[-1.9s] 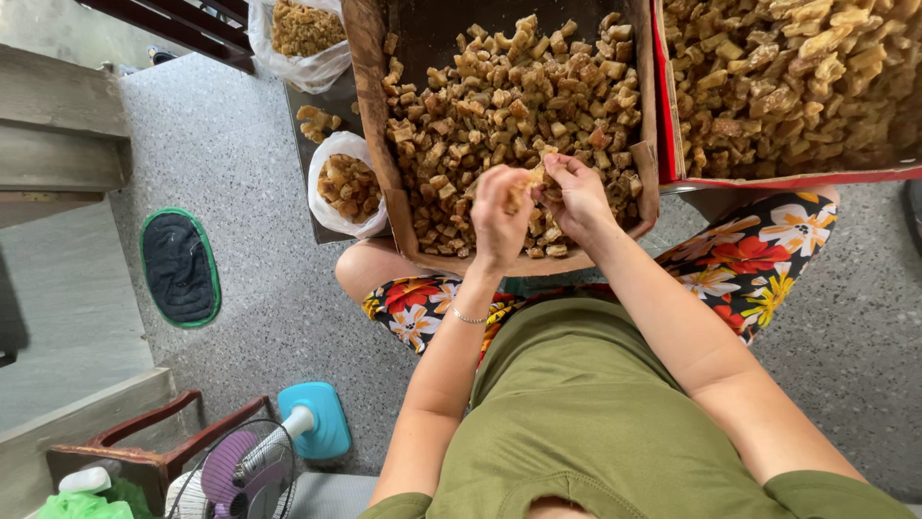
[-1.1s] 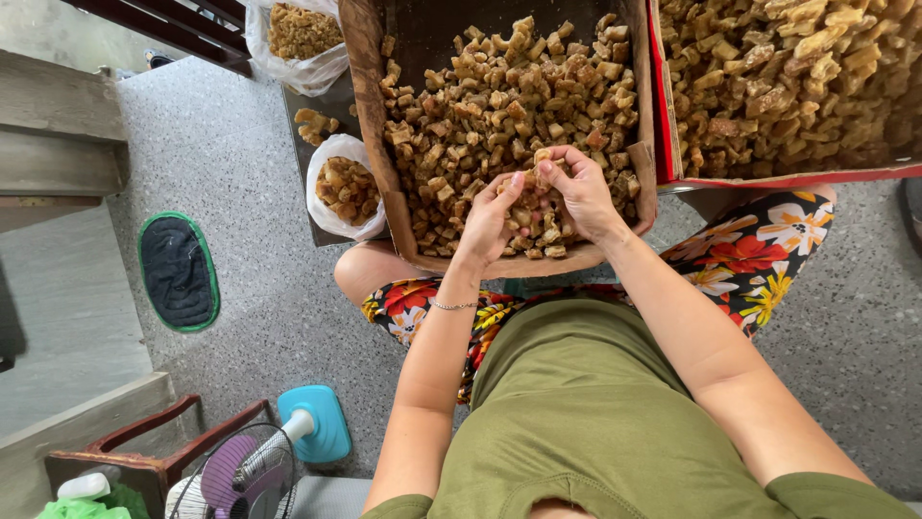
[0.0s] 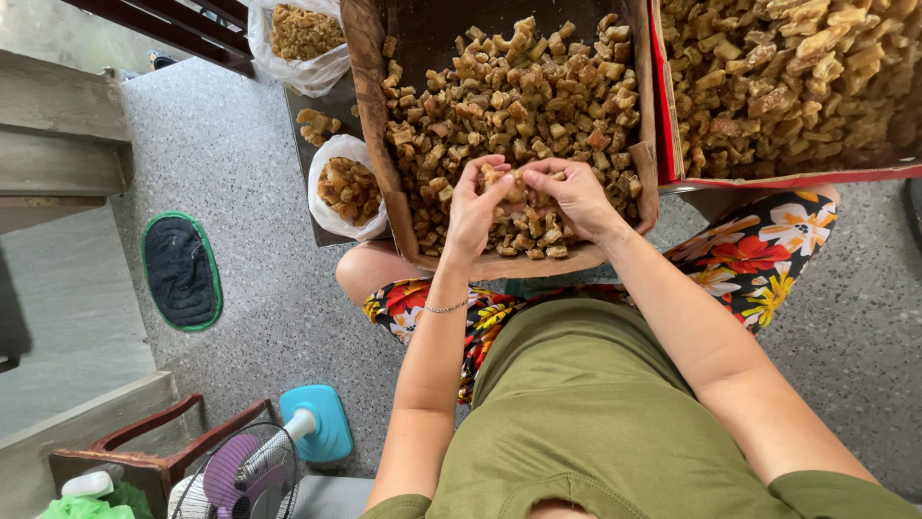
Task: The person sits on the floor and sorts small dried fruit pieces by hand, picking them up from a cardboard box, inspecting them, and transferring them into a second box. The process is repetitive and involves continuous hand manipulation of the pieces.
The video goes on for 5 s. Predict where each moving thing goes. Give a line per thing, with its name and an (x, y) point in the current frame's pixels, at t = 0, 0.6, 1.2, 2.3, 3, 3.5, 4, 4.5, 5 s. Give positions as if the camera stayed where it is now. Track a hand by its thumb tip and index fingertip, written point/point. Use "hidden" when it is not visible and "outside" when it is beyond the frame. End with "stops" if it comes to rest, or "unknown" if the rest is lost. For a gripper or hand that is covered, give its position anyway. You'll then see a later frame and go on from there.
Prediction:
handful of dried fruit pieces: (516, 183) (530, 181) (536, 186) (527, 184) (519, 183) (526, 187) (556, 191) (533, 192) (532, 194)
left hand: (506, 175)/(502, 158) (507, 178)/(513, 174) (480, 161)/(517, 150) (508, 185)/(518, 168) (493, 172)/(492, 154) (517, 176)/(517, 173) (531, 187)/(542, 167) (514, 191)/(497, 155) (512, 178)/(504, 165)
right hand: (527, 174)/(517, 172) (542, 157)/(531, 164) (572, 150)/(543, 154) (536, 184)/(524, 174) (523, 194)/(526, 181) (531, 188)/(528, 179) (581, 141)/(537, 152) (539, 172)/(522, 165) (530, 176)/(526, 169)

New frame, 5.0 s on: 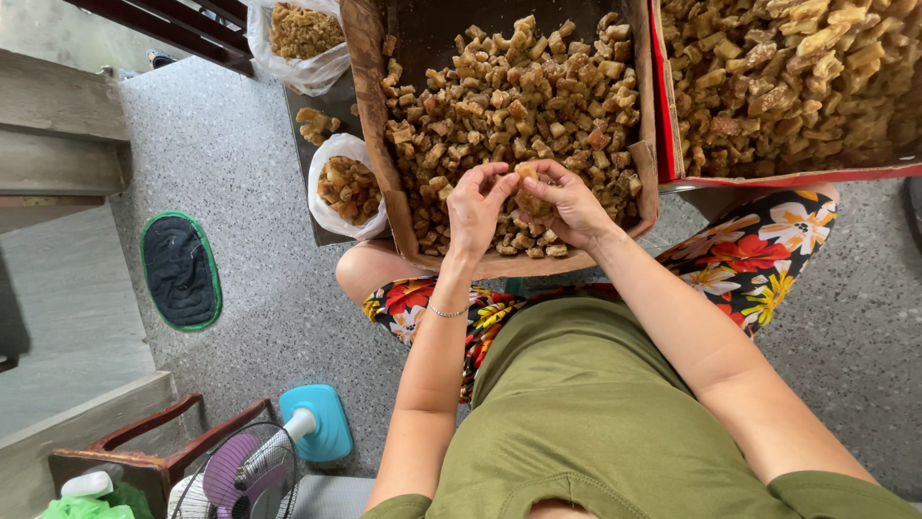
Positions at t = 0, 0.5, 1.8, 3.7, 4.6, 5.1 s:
left hand: (512, 177)/(504, 165) (502, 154)/(515, 147) (516, 191)/(517, 165) (564, 223)/(557, 180) (513, 161)/(514, 147) (509, 164)/(525, 145)
right hand: (530, 176)/(526, 169) (565, 148)/(531, 154) (536, 169)/(523, 175) outside (583, 135)/(534, 142) (565, 158)/(526, 145)

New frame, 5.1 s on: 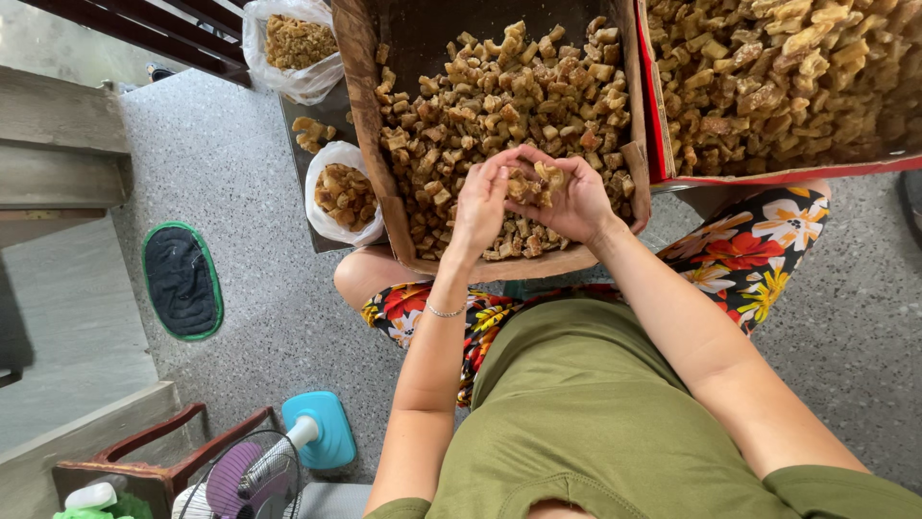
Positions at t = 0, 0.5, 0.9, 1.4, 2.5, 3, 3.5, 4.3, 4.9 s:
handful of dried fruit pieces: (534, 185) (534, 184) (525, 189) (538, 188) (544, 186) (575, 182) (572, 180) (549, 180) (551, 186)
left hand: (502, 167)/(518, 148) (526, 180)/(516, 172) (504, 168)/(516, 178) (530, 178)/(539, 164) (481, 167)/(484, 146) (506, 185)/(490, 148) (496, 207)/(492, 187) (507, 179)/(509, 163) (541, 185)/(540, 151)
right hand: (558, 160)/(519, 148) (545, 162)/(524, 181) (535, 173)/(526, 182) (583, 141)/(529, 148) (570, 151)/(542, 153) (595, 149)/(562, 147) (597, 148)/(563, 146) (582, 143)/(541, 146) (574, 148)/(537, 155)

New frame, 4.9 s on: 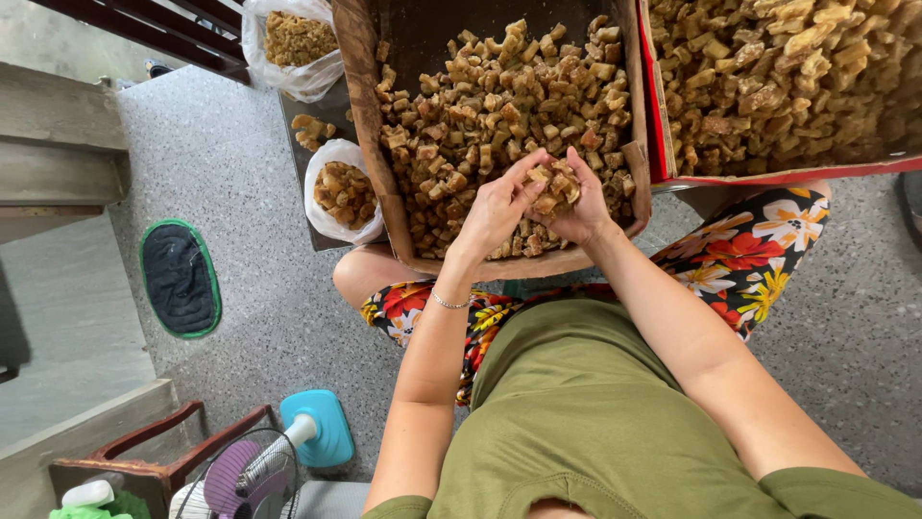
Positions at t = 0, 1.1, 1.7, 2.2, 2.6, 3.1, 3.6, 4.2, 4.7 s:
left hand: (541, 186)/(541, 152) (476, 196)/(454, 160) (528, 189)/(516, 163) (521, 181)/(511, 158) (510, 175)/(516, 177) (520, 174)/(507, 149) (495, 167)/(505, 166) (539, 207)/(531, 153) (523, 202)/(500, 148)
right hand: (574, 149)/(537, 155) outside (560, 144)/(531, 148) (545, 157)/(525, 157) (529, 178)/(517, 170) (540, 162)/(516, 157) (538, 174)/(523, 162) (559, 141)/(538, 158) (530, 173)/(520, 175)

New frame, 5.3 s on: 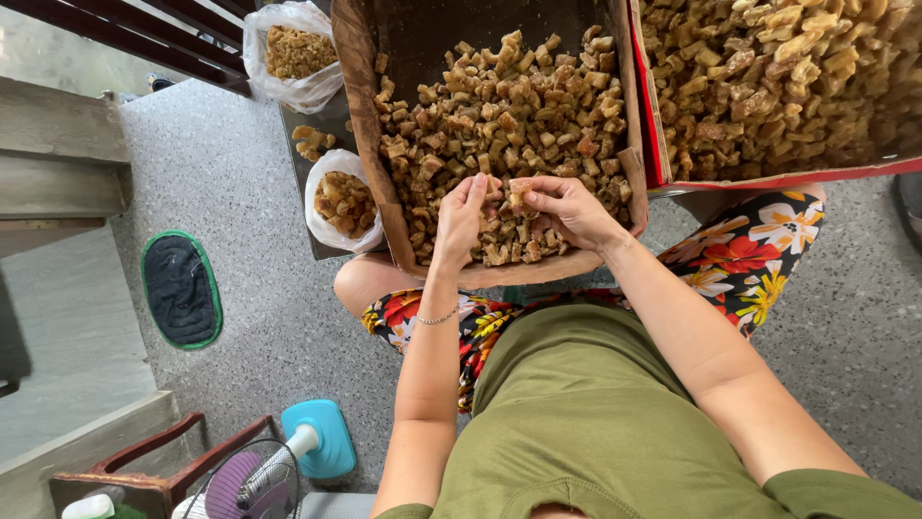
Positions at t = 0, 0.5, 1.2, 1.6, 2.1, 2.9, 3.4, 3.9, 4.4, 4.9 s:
left hand: (482, 172)/(501, 179) (499, 181)/(515, 181) (475, 174)/(489, 158) (489, 170)/(524, 171) (519, 187)/(531, 153) (516, 188)/(522, 177) (481, 165)/(503, 154) (485, 170)/(490, 161) (489, 170)/(488, 147) (465, 173)/(484, 151)
right hand: (530, 193)/(513, 185) (525, 198)/(516, 197) (563, 154)/(540, 164) (559, 153)/(520, 164) (554, 155)/(523, 164) (548, 163)/(521, 170) (569, 154)/(531, 158) (531, 180)/(519, 186) (507, 205)/(503, 197) (527, 193)/(510, 195)

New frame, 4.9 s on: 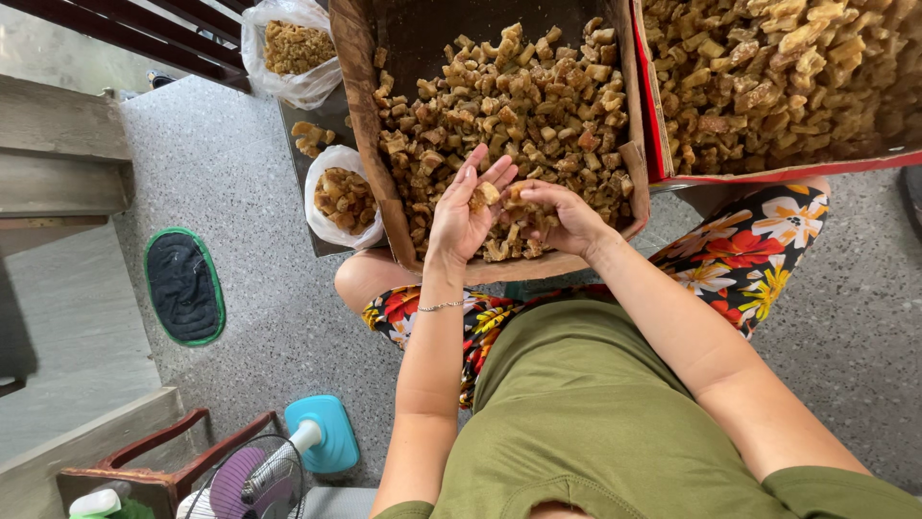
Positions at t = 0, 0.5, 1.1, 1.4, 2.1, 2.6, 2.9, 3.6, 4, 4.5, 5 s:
handful of dried fruit pieces: (519, 203) (521, 205) (528, 205) (544, 204) hidden hidden hidden hidden hidden hidden hidden
handful of dried fruit pieces: hidden hidden hidden hidden hidden hidden (499, 196) (520, 194) (516, 196) (528, 200) (512, 205)
left hand: (465, 168)/(484, 146) (502, 185)/(500, 188) (477, 184)/(492, 189) (516, 197)/(517, 178) (576, 184)/(560, 127) (499, 202)/(500, 174) (483, 182)/(502, 165) (507, 177)/(504, 167) (475, 171)/(493, 156) (498, 176)/(517, 170) (460, 162)/(491, 157)
right hand: (528, 189)/(510, 190) (519, 186)/(511, 194) (547, 177)/(533, 189) (549, 172)/(531, 179) unknown

